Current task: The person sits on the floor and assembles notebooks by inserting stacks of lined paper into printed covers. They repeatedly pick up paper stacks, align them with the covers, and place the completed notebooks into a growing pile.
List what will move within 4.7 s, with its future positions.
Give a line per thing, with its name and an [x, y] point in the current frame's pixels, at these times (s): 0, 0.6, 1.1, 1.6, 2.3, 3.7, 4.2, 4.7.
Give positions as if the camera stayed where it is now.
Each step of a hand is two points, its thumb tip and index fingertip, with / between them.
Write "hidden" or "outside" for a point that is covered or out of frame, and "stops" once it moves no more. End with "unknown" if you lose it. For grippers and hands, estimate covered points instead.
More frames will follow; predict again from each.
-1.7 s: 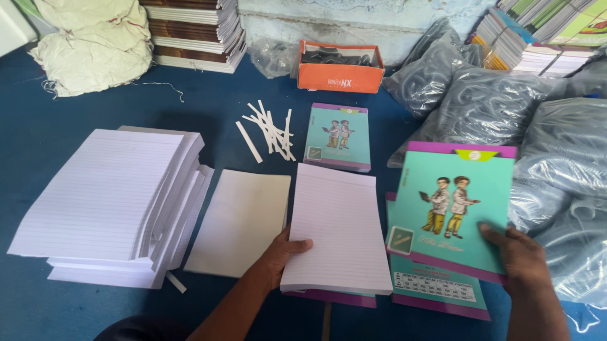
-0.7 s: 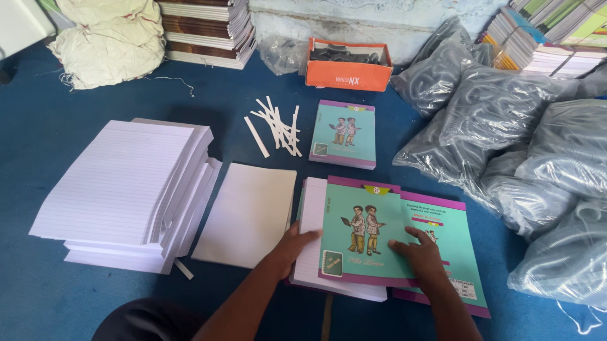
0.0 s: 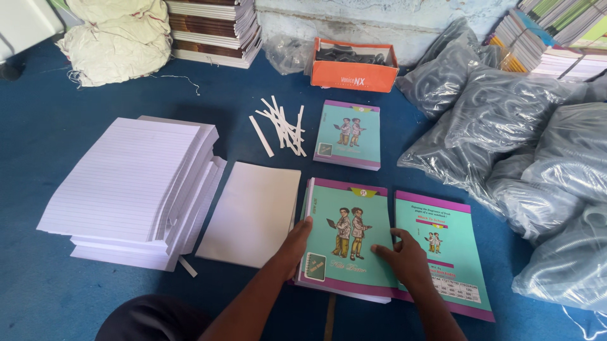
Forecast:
teal printed front cover: [348, 235] [347, 235] [347, 235] [348, 236] [346, 234] [340, 218] [328, 182] [347, 224]
stack of lined paper: [344, 239] [344, 239] [345, 239] [346, 239] [344, 238] [340, 223] [328, 187] [347, 229]
back cover with white inside: [439, 252] [439, 252] [439, 252] [439, 252] [439, 252] [475, 221] [370, 239] [378, 247]
left hand: [308, 219]/[315, 224] [308, 218]/[313, 222] [308, 218]/[312, 223] [311, 219]/[315, 223] [324, 235]/[313, 218] [315, 226]/[309, 210] [301, 195]/[296, 180] [323, 230]/[316, 214]
right hand: [373, 248]/[394, 234] [370, 249]/[391, 234] [371, 248]/[391, 233] [369, 248]/[390, 233] [375, 241]/[389, 236] [497, 218]/[497, 203] [405, 232]/[406, 224] [398, 242]/[386, 237]

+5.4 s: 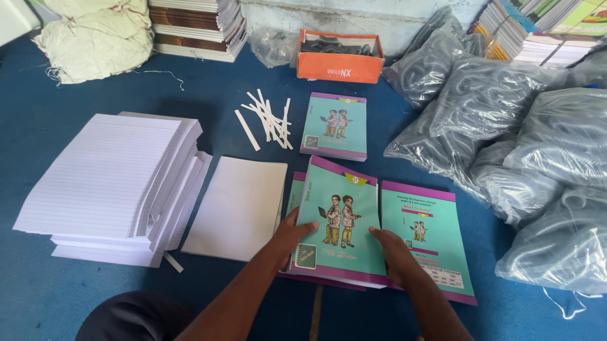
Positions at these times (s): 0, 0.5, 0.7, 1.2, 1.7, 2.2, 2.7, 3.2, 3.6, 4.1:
clear plastic sheet: [237, 207] [237, 207] [237, 207] [237, 207] [237, 207] [237, 207] [237, 207] [241, 209] [243, 207] [262, 201]
left hand: [317, 225]/[308, 206] [317, 227]/[307, 209] [317, 227]/[308, 208] [319, 225]/[309, 213] [319, 218]/[298, 217] [287, 220]/[272, 209] [274, 239]/[255, 218] [265, 223]/[260, 229] [259, 217]/[258, 222] [289, 208]/[277, 212]

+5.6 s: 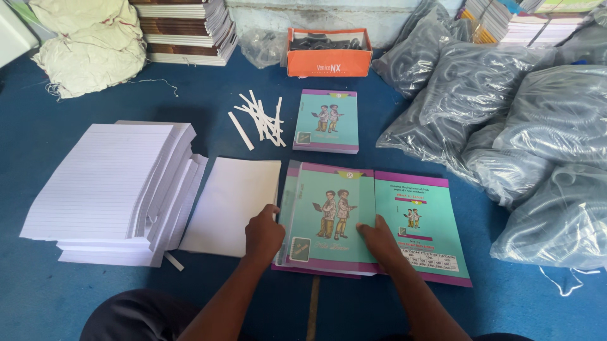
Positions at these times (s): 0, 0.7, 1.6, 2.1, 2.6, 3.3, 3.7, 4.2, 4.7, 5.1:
teal printed front cover: [335, 216] [334, 217] [326, 197] [322, 206] [326, 208] [331, 210] [328, 207] stops
stack of lined paper: [334, 220] [334, 221] [329, 190] [322, 201] [326, 203] [330, 205] [327, 203] stops
clear plastic sheet: [323, 216] [333, 217] [326, 197] [321, 206] [325, 208] [330, 210] [327, 207] stops
left hand: [279, 227]/[277, 211] [296, 222]/[292, 213] [293, 178]/[260, 144] [286, 198]/[272, 180] [283, 202]/[276, 181] [278, 202]/[276, 188] [273, 198]/[274, 189] [283, 200]/[275, 189] [286, 199]/[280, 189] [287, 200]/[280, 189]
right hand: [360, 224]/[366, 221] [354, 229]/[365, 224] [346, 199]/[334, 172] [348, 203]/[331, 176] [371, 202]/[375, 171] [386, 205]/[383, 197] [383, 206]/[380, 197] [380, 207]/[376, 198] [397, 185]/[389, 176] [334, 195]/[341, 169]

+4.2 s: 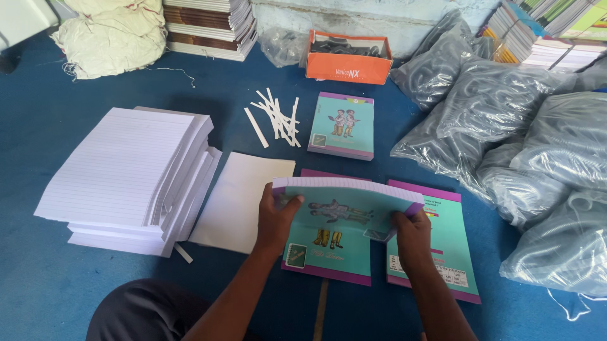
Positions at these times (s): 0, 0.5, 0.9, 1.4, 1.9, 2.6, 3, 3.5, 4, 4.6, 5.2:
teal printed front cover: [342, 210] [344, 210] [343, 210] [339, 209] [336, 208] [349, 194] [364, 193] [357, 199] [358, 195] stops
stack of lined paper: [342, 206] [344, 205] [343, 205] [339, 204] [336, 204] [349, 192] [366, 188] [358, 195] [359, 190] stops
clear plastic sheet: [342, 210] [344, 210] [343, 210] [339, 209] [336, 208] [349, 194] [364, 193] [357, 199] [358, 195] stops
left hand: [299, 200]/[292, 188] [303, 199]/[296, 188] [304, 199]/[297, 188] [304, 199]/[298, 188] [305, 199]/[296, 188] [324, 198]/[321, 184] [331, 196]/[327, 185] [328, 198]/[316, 187] [327, 197]/[314, 184] [326, 195]/[316, 185] [319, 201]/[314, 189]
right hand: [395, 214]/[391, 204] [418, 194]/[409, 184] [354, 199]/[362, 172] [334, 209]/[340, 184] [333, 206]/[332, 191] [368, 185]/[367, 174] [379, 200]/[380, 199] [372, 203]/[382, 197] [373, 203]/[385, 194] [372, 203]/[382, 194] [377, 209]/[385, 192]

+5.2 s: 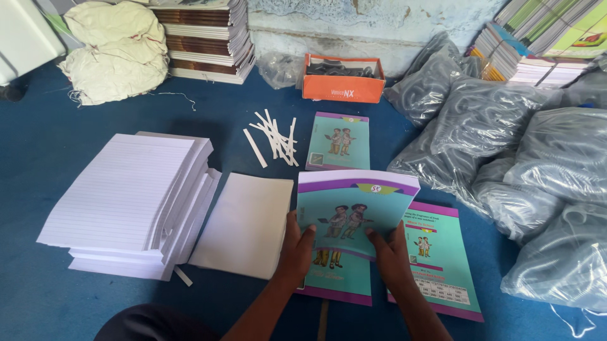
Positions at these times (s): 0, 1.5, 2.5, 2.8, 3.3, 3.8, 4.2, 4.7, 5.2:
teal printed front cover: [352, 217] [348, 166] [342, 131] [340, 135] [338, 139] stops
stack of lined paper: [353, 212] [348, 168] [342, 134] [340, 137] stops
clear plastic sheet: [352, 217] [348, 166] [342, 131] [340, 135] [338, 139] stops
left hand: [313, 226]/[308, 213] [319, 164]/[315, 163] [320, 128]/[316, 128] [320, 131]/[317, 133] [319, 136]/[315, 136] stops
right hand: [371, 232]/[378, 215] [383, 174]/[381, 167] [369, 136]/[369, 135] [366, 139]/[366, 138] [362, 144]/[364, 143] [362, 144]/[365, 143] [363, 144]/[365, 142] [363, 144]/[365, 143] [363, 146]/[369, 148]

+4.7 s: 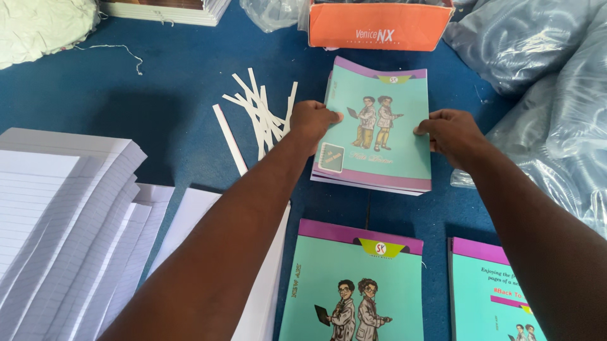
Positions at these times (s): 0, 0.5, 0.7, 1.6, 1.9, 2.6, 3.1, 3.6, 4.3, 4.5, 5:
left hand: [342, 116]/[336, 114] [342, 116]/[336, 114] [341, 117]/[331, 115] [340, 121]/[324, 119] [340, 122]/[320, 119] [341, 101]/[327, 124] [346, 112]/[328, 118] [339, 216]/[328, 208] outside/[286, 324] outside/[283, 327] outside/[279, 321]
right hand: [416, 129]/[419, 125] [417, 131]/[425, 133] [416, 130]/[424, 133] [414, 132]/[424, 134] [412, 131]/[426, 132] [432, 117]/[439, 133] [446, 132]/[452, 141] [441, 210]/[440, 203] outside/[435, 318] outside/[432, 326] outside/[425, 331]

